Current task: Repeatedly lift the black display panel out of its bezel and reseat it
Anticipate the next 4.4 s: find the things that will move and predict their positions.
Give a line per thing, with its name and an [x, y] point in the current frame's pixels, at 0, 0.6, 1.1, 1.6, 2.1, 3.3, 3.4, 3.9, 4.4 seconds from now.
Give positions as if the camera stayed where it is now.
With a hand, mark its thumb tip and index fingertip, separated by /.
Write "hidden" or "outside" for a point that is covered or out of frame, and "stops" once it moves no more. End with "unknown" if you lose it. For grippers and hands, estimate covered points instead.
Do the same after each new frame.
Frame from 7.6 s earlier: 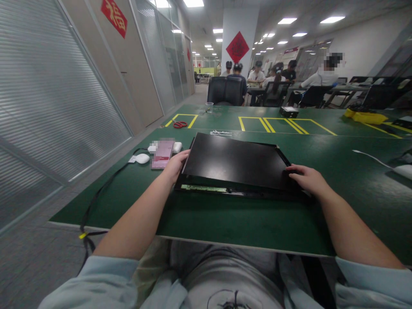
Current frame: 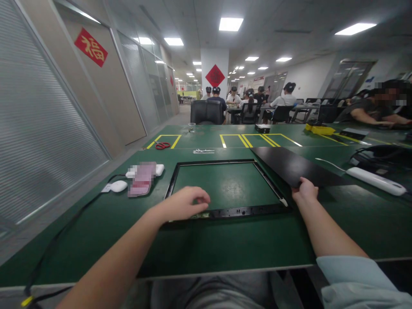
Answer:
black display panel: [293, 165] [260, 152] [220, 170] [214, 175] [211, 176] [221, 180] stops
left hand: [209, 207]/[210, 208] [166, 167]/[168, 178] [167, 177]/[168, 174] [168, 179]/[168, 177] [169, 180]/[167, 178] [180, 183]/[181, 182] [182, 182]/[182, 179] [179, 179]/[178, 178] [178, 179]/[180, 177]
right hand: [297, 179]/[310, 181] [288, 164]/[291, 159] [267, 173]/[264, 171] [269, 175]/[267, 173] [268, 176]/[266, 173] [274, 179]/[271, 176] stops

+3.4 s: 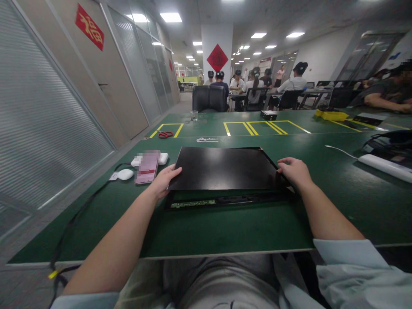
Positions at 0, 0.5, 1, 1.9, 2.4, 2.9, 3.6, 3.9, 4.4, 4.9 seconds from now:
right hand: [280, 166]/[277, 163] [280, 167]/[276, 165] [280, 167]/[276, 166] [273, 162]/[276, 166] [277, 162]/[277, 167] [280, 167]/[277, 168] stops

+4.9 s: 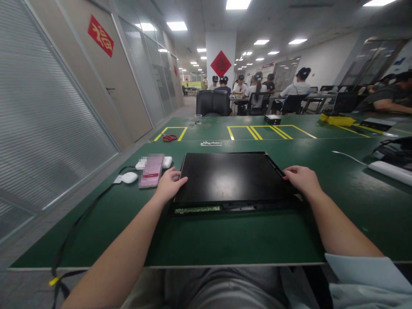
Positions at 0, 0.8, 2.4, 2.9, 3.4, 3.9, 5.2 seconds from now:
left hand: [187, 178]/[184, 175] [187, 182]/[184, 182] [183, 177]/[181, 174] [185, 177]/[180, 172] [182, 178]/[180, 173] [181, 177]/[180, 174] [179, 174]/[179, 176]

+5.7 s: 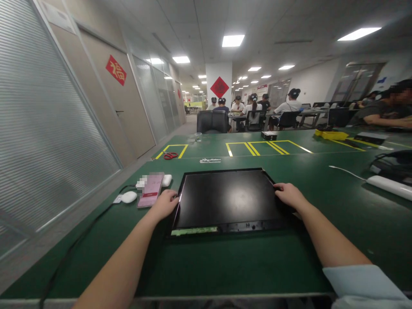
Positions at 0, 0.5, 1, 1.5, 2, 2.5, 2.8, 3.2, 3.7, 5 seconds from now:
black display panel: [229, 196] [229, 196] [228, 193] [229, 192] [229, 192] [228, 190] [229, 188] [232, 184] [266, 169] [305, 173]
left hand: [179, 199]/[180, 198] [178, 200]/[184, 196] [180, 193]/[178, 186] [183, 192]/[184, 188] [190, 196]/[186, 190] [188, 194]/[186, 186] [187, 194]/[186, 185] [179, 187]/[181, 183] [188, 194]/[190, 192] [192, 207]/[193, 202]
right hand: [277, 192]/[273, 187] [278, 194]/[274, 191] [278, 193]/[274, 189] [278, 193]/[275, 189] [277, 193]/[274, 189] [279, 191]/[275, 188] [278, 190]/[276, 188] [286, 180]/[280, 179] [310, 176]/[311, 172] [309, 185]/[323, 186]

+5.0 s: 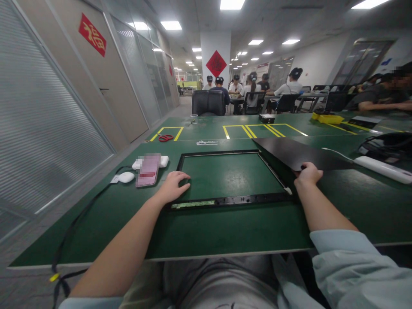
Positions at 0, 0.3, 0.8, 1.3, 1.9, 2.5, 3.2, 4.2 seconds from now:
black display panel: [299, 153] [297, 152] [295, 152] [291, 151] [285, 147] [287, 146] [289, 147] [284, 148]
left hand: [190, 185]/[191, 181] [190, 185]/[191, 181] [189, 185]/[191, 181] [189, 185]/[191, 181] [189, 185]/[191, 181] [189, 185]/[190, 181] [189, 185]/[188, 178] [190, 185]/[186, 174]

